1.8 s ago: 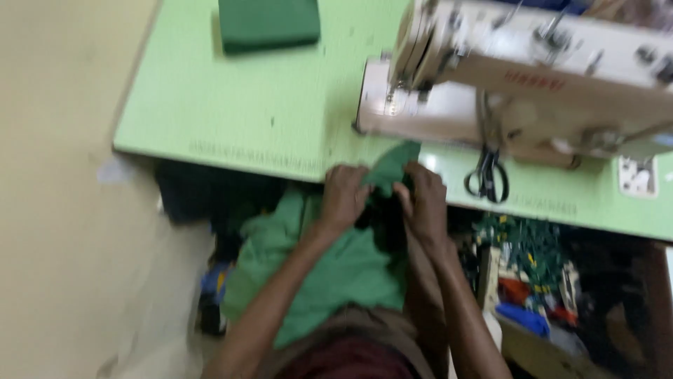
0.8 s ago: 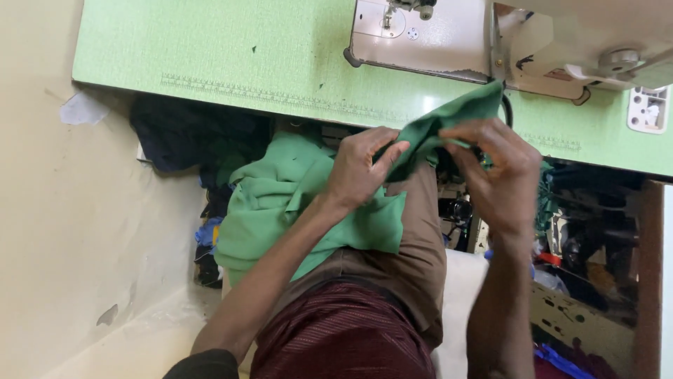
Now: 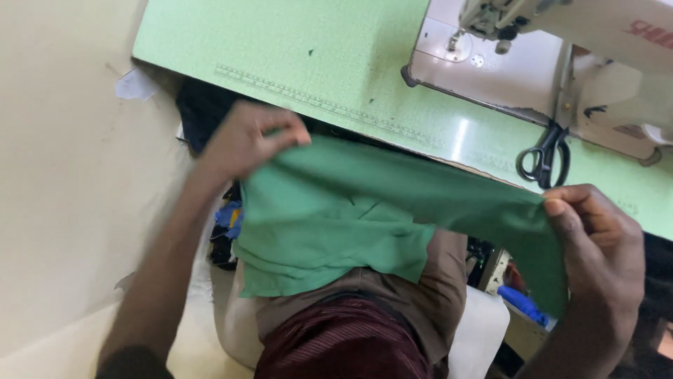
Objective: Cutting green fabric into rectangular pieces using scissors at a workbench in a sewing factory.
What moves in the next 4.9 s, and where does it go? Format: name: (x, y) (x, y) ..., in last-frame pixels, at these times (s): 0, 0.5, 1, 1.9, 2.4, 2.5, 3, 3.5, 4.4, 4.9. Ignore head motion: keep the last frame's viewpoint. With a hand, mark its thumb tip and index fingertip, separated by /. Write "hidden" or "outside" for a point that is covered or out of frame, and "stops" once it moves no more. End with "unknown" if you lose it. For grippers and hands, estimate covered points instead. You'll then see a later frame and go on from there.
green fabric strip: (421, 187) (374, 98) (361, 130) (373, 103) (376, 98) (374, 72) (371, 60) (372, 58) (387, 63) (392, 78)
left hand: (310, 139)/(309, 141) (280, 39)/(287, 43) unknown
right hand: (545, 202)/(541, 205) (443, 188)/(440, 176) (429, 249)/(422, 235) (403, 228)/(397, 209) (415, 143)/(392, 123) (395, 135)/(391, 122) (401, 106)/(405, 110) (399, 102)/(410, 101) (361, 161)/(381, 114) (463, 136)/(444, 123)

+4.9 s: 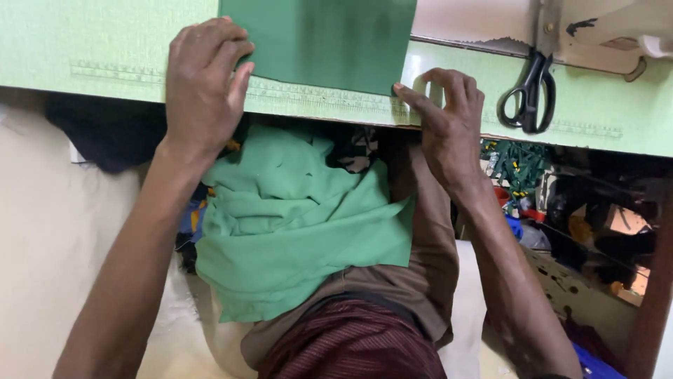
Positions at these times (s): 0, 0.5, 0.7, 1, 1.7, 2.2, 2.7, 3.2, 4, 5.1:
green fabric strip: (321, 40) (344, 61) (355, 68) (355, 71) (355, 62) (378, 61) (372, 67) (361, 59) (355, 52) (382, 59)
black-handled scissors: (538, 61) (538, 61) (538, 61) (538, 61) (538, 61) (530, 70) (436, 212) (353, 195) (352, 176) (384, 156)
left hand: (254, 62)/(248, 47) (278, 84)/(277, 73) (276, 74)/(280, 68) (269, 65)/(279, 65) (269, 78)/(269, 67) (321, 92)/(318, 95) (319, 96)/(312, 98) (294, 130)/(289, 120) (310, 113)/(303, 137) (372, 80)/(384, 23)
right hand: (426, 97)/(399, 85) (445, 98)/(426, 93) (444, 100)/(426, 96) (445, 99)/(424, 94) (434, 101)/(422, 95) (516, 100)/(525, 81) (419, 241)/(413, 243) (349, 239)/(354, 250) (346, 219)/(351, 231) (385, 207)/(385, 225)

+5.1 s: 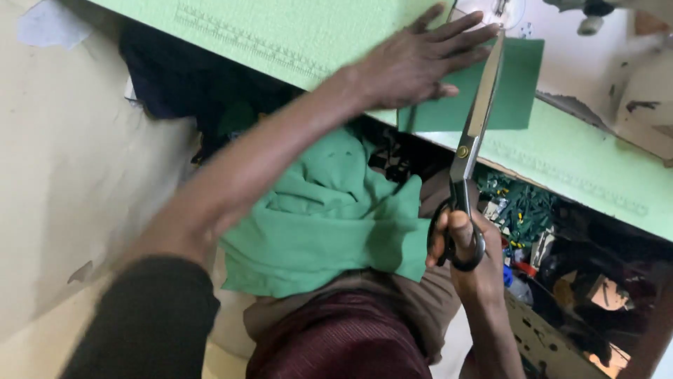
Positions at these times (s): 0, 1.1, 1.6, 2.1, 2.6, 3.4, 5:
green fabric strip: (473, 86) (403, 60) (402, 53) (396, 64) (391, 75) (382, 102) hidden
black-handled scissors: (461, 174) (422, 178) (423, 176) (428, 143) (419, 145) (420, 132) (587, 133)
left hand: (463, 102)/(492, 55) (418, 60)/(393, 12) (420, 59)/(393, 9) unknown
right hand: (456, 220)/(440, 238) (407, 225)/(401, 231) (407, 221)/(407, 240) (408, 191)/(402, 206) (400, 192)/(397, 210) (398, 172)/(395, 194) (552, 168)/(583, 163)

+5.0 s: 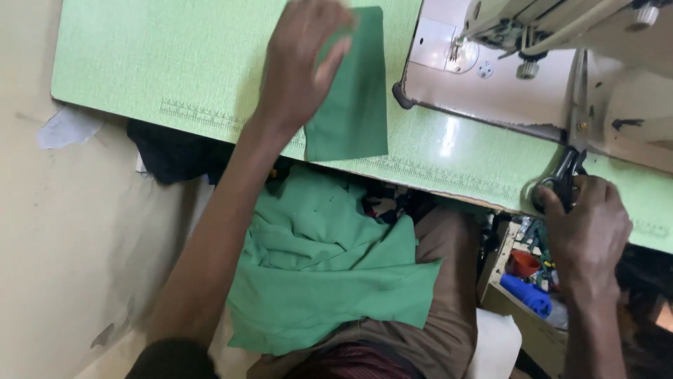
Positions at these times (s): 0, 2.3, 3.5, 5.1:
green fabric strip: hidden hidden (360, 198) (363, 98)
right hand: (543, 189)/(575, 181) (392, 233)/(389, 219) (389, 310)/(403, 280) (390, 172)/(407, 184)

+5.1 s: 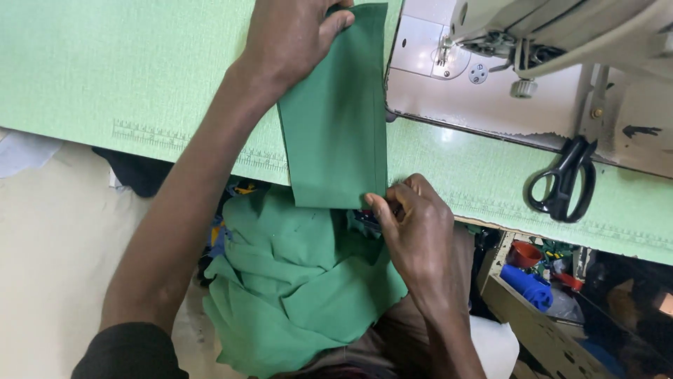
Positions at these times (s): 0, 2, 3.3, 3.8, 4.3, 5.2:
green fabric strip: (336, 116) (367, 160) (381, 162) (385, 155) (387, 162) (399, 167)
black-handled scissors: (584, 142) (584, 142) (584, 142) (584, 142) (584, 142) (534, 228)
left hand: (352, 18)/(344, 2) (290, 150)/(291, 148) unknown
right hand: (369, 197)/(388, 208) (461, 200)/(440, 191) (476, 195)/(454, 192) (470, 193)/(454, 192) (470, 191)/(455, 191) (528, 250)/(522, 249)

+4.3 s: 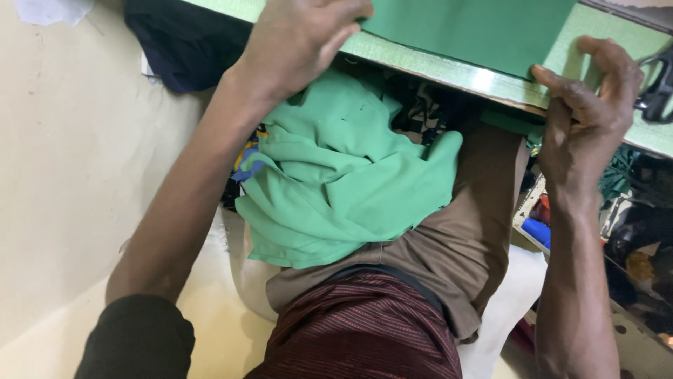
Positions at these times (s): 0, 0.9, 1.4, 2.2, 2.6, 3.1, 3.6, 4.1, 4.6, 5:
green fabric strip: (468, 29) (486, 28) (482, 22) (474, 2) outside outside (490, 6) outside outside outside
black-handled scissors: (657, 84) (625, 122) (417, 181) (414, 136) (402, 89) (397, 49) (459, 116) (448, 170) (420, 144) (423, 119)
left hand: (355, 28)/(364, 9) (407, 56)/(404, 50) (408, 58)/(406, 50) (403, 42)/(403, 49) (409, 48)/(403, 48) (396, 50)/(390, 46) outside outside (404, 7)/outside (411, 4)/outside
right hand: (556, 74)/(540, 71) (607, 148)/(601, 147) (416, 237)/(406, 241) (406, 191)/(410, 208) (399, 149)/(404, 172) (394, 119)/(396, 146) (458, 173)/(442, 194) (449, 210)/(434, 230) (411, 203)/(404, 209) (407, 183)/(409, 189)

